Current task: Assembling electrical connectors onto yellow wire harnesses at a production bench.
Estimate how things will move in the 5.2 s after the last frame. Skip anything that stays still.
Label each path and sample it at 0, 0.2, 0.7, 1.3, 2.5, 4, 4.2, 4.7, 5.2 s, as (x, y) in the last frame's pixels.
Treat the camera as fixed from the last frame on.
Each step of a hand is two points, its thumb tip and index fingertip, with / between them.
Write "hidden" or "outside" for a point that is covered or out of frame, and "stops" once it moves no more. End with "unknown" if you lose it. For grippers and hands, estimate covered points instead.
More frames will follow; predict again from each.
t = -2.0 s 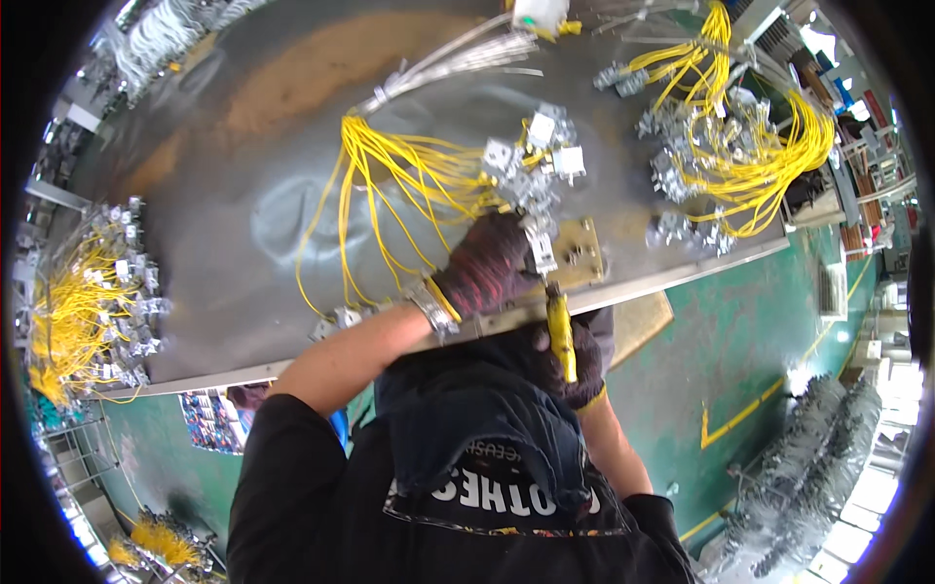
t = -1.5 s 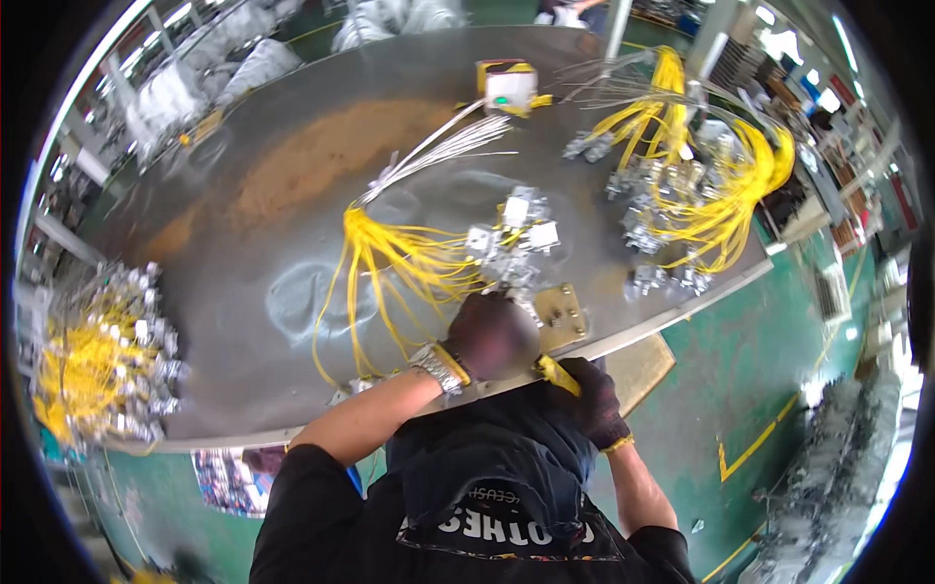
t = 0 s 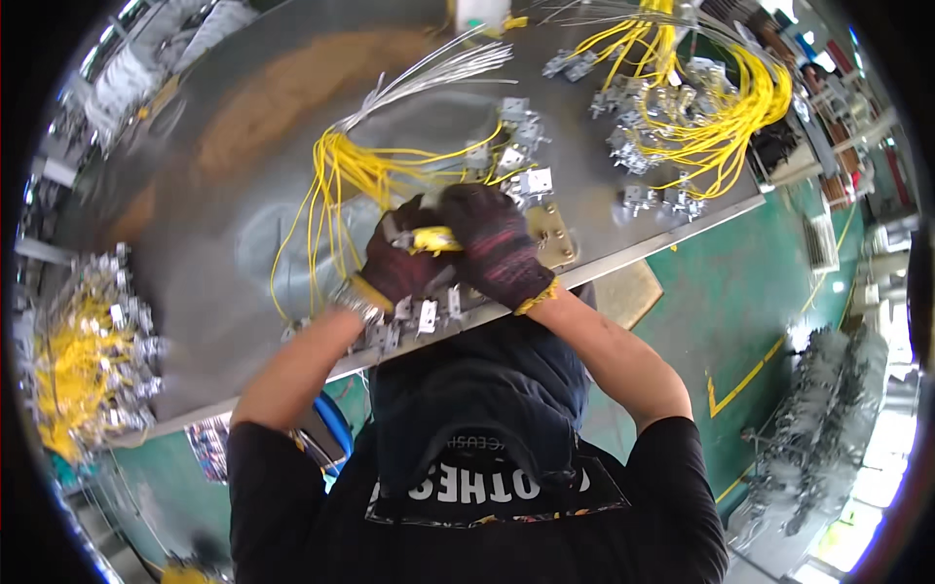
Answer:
yellow-handled hand tool: (430, 239) (508, 215) (522, 229) (537, 238) (515, 256) (534, 270) (543, 272) (545, 322) (526, 329)
yellow wire bundle with metal connectors: (377, 175) (373, 176) (375, 174) (382, 179) (391, 185) stops
left hand: (453, 255)/(445, 224) (461, 234)/(450, 199) (463, 230)/(452, 188) (472, 247)/(465, 209) (475, 280)/(474, 240) (515, 283)/(497, 239) (509, 294)/(495, 242) (494, 278)/(498, 234) (493, 280)/(494, 237)
right hand: (449, 240)/(442, 215) (494, 220)/(497, 189) (495, 246)/(507, 217) (513, 251)/(516, 213) (495, 267)/(506, 242) (548, 286)/(536, 249) (548, 289)/(546, 250) (561, 313)/(530, 312) (541, 321)/(508, 325)

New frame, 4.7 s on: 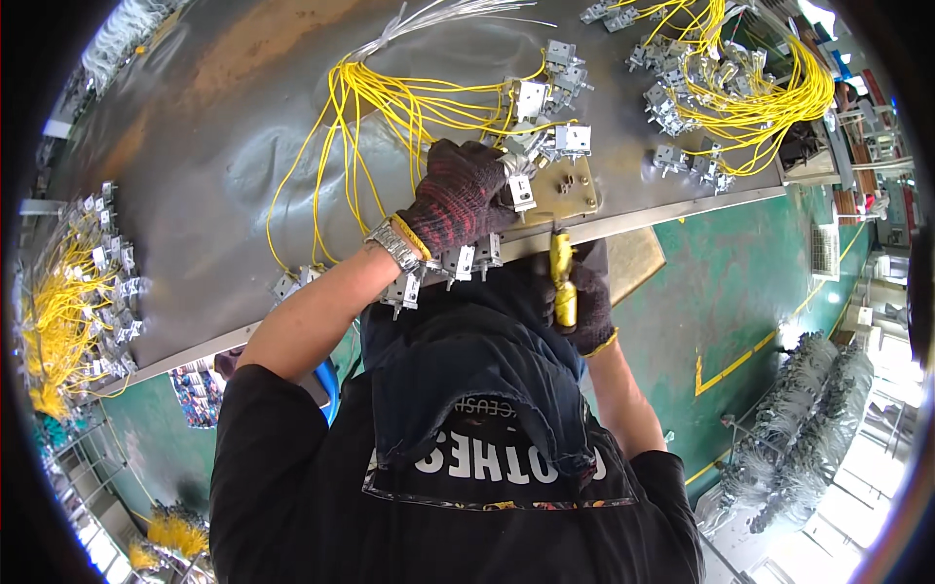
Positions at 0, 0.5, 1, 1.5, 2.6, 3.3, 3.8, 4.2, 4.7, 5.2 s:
yellow-handled hand tool: (561, 272) (541, 276) (541, 262) (472, 143) (511, 97) (548, 33) (529, 36) (592, 87) (564, 175) (547, 188)
yellow wire bundle with metal connectors: (402, 109) (403, 108) (404, 107) (399, 108) (404, 88) (409, 86) (410, 80) (411, 79) (416, 82) (403, 94)
left hand: (512, 216)/(523, 169) (511, 218)/(518, 172) (505, 211)/(504, 163) (510, 270)/(480, 209) (466, 227)/(461, 186) (511, 193)/(510, 140) (538, 161)/(517, 108) (556, 130)/(523, 99) (511, 188)/(509, 140) (496, 227)/(517, 153)
right hand: (582, 264)/(545, 258) (559, 269)/(521, 270) (540, 274)/(553, 248) (485, 160)/(481, 123) (517, 101)/(511, 81) (519, 50)/(523, 21) (517, 58)/(518, 36) (577, 104)/(584, 85) (534, 186)/(544, 154) (524, 202)/(542, 180)

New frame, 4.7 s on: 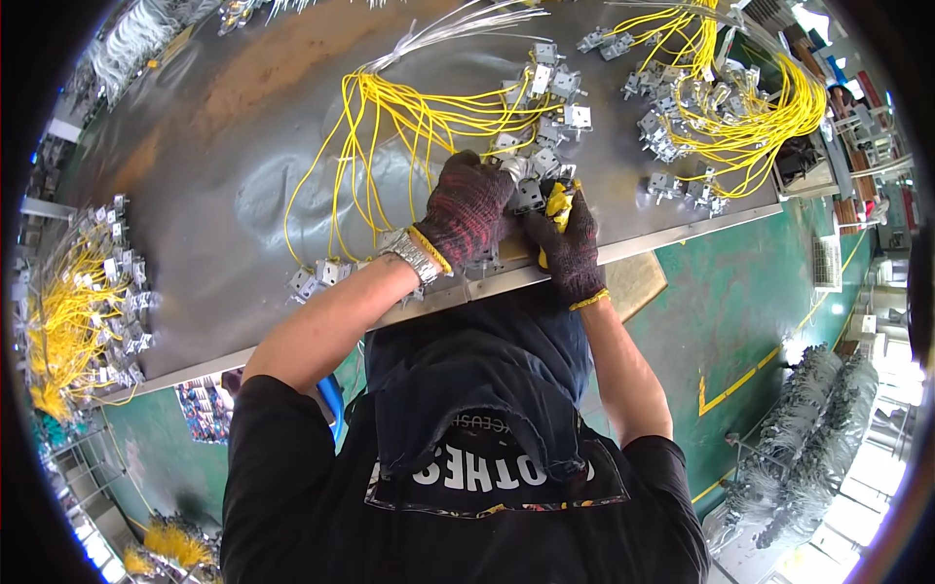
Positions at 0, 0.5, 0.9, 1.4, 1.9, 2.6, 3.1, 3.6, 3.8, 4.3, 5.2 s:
yellow-handled hand tool: (558, 206) (542, 219) (529, 233) (574, 251) (561, 254) (575, 243) (548, 294) (549, 299) (547, 298) (565, 286) (575, 163)
yellow wire bundle with metal connectors: (418, 117) (406, 129) (410, 131) (411, 132) (412, 135) (414, 132) (411, 137) (415, 137) (415, 137) (420, 135) (417, 119)
left hand: (509, 220)/(507, 173) (495, 257)/(514, 186) (496, 260)/(498, 206) (522, 260)/(520, 210) (531, 250)/(523, 225) (525, 266)/(519, 218) (516, 243)/(524, 195) (521, 245)/(528, 190) (521, 242)/(527, 191) (518, 244)/(522, 195) (521, 199)/(512, 197)
right hand: (530, 218)/(539, 185) (521, 233)/(538, 211) (513, 241)/(530, 218) (577, 251)/(563, 231) (575, 273)/(567, 236) (571, 269)/(579, 232) (572, 286)/(538, 281) (568, 296)/(540, 288) (557, 306)/(531, 291) (545, 304)/(550, 280) (556, 195)/(551, 186)

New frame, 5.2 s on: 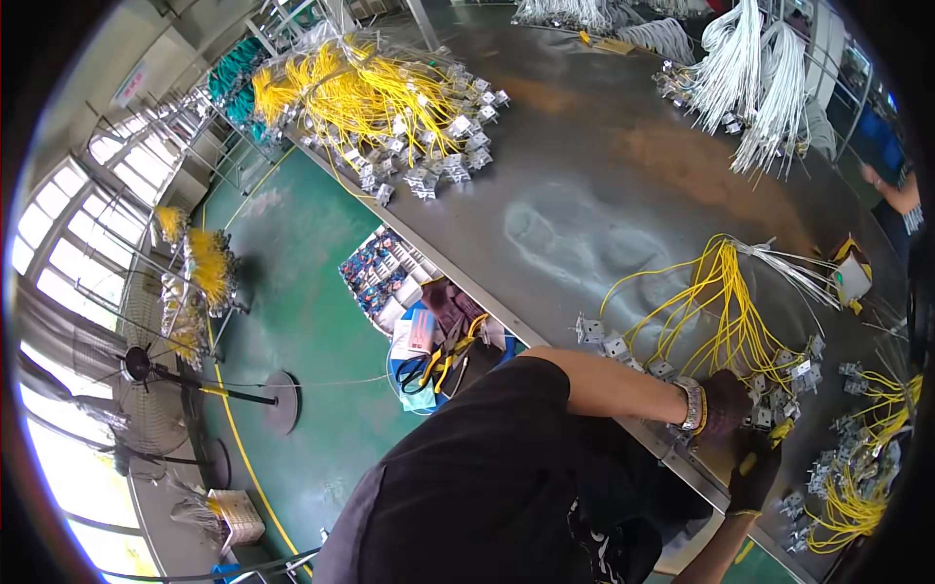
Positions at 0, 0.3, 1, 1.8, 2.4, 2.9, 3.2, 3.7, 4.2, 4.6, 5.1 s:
yellow-handled hand tool: (779, 432) (749, 439) (730, 441) (743, 478) (733, 469) (738, 476) (735, 484) (688, 491) (688, 501) (690, 496) (737, 433)
yellow wire bundle with metal connectors: (733, 307) (715, 297) (727, 316) (727, 313) (726, 313) (730, 311) (728, 311) (733, 312) (726, 315) (733, 311) (742, 322)
left hand: (731, 421)/(727, 415) (708, 418)/(709, 410) (707, 440)/(713, 419) (708, 461)/(731, 430) (711, 458)/(727, 432) (711, 464)/(729, 433) (698, 455)/(726, 429) (714, 444)/(738, 419) (702, 442)/(729, 419) (710, 443)/(724, 428) (695, 461)/(709, 436)
right hand: (751, 440)/(755, 432) (732, 436)/(747, 428) (716, 444)/(736, 430) (732, 495)/(746, 476) (723, 492)/(745, 464) (730, 490)/(752, 468) (718, 495)/(736, 484) (696, 497)/(687, 476) (703, 498)/(687, 479) (697, 490)/(680, 478) (726, 431)/(752, 424)

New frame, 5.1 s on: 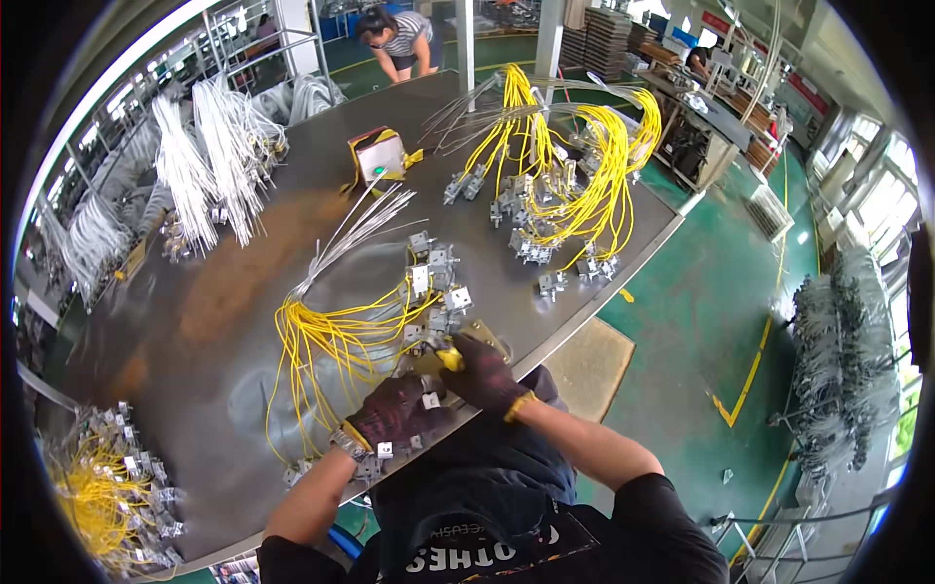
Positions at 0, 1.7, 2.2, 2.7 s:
yellow-handled hand tool: (449, 358) (464, 347) (453, 368) (450, 372)
left hand: (453, 416)/(439, 392) (440, 400)/(422, 373) stops
right hand: (442, 370)/(446, 340) (451, 367)/(456, 345) (441, 382)/(449, 353) (440, 386)/(447, 360)

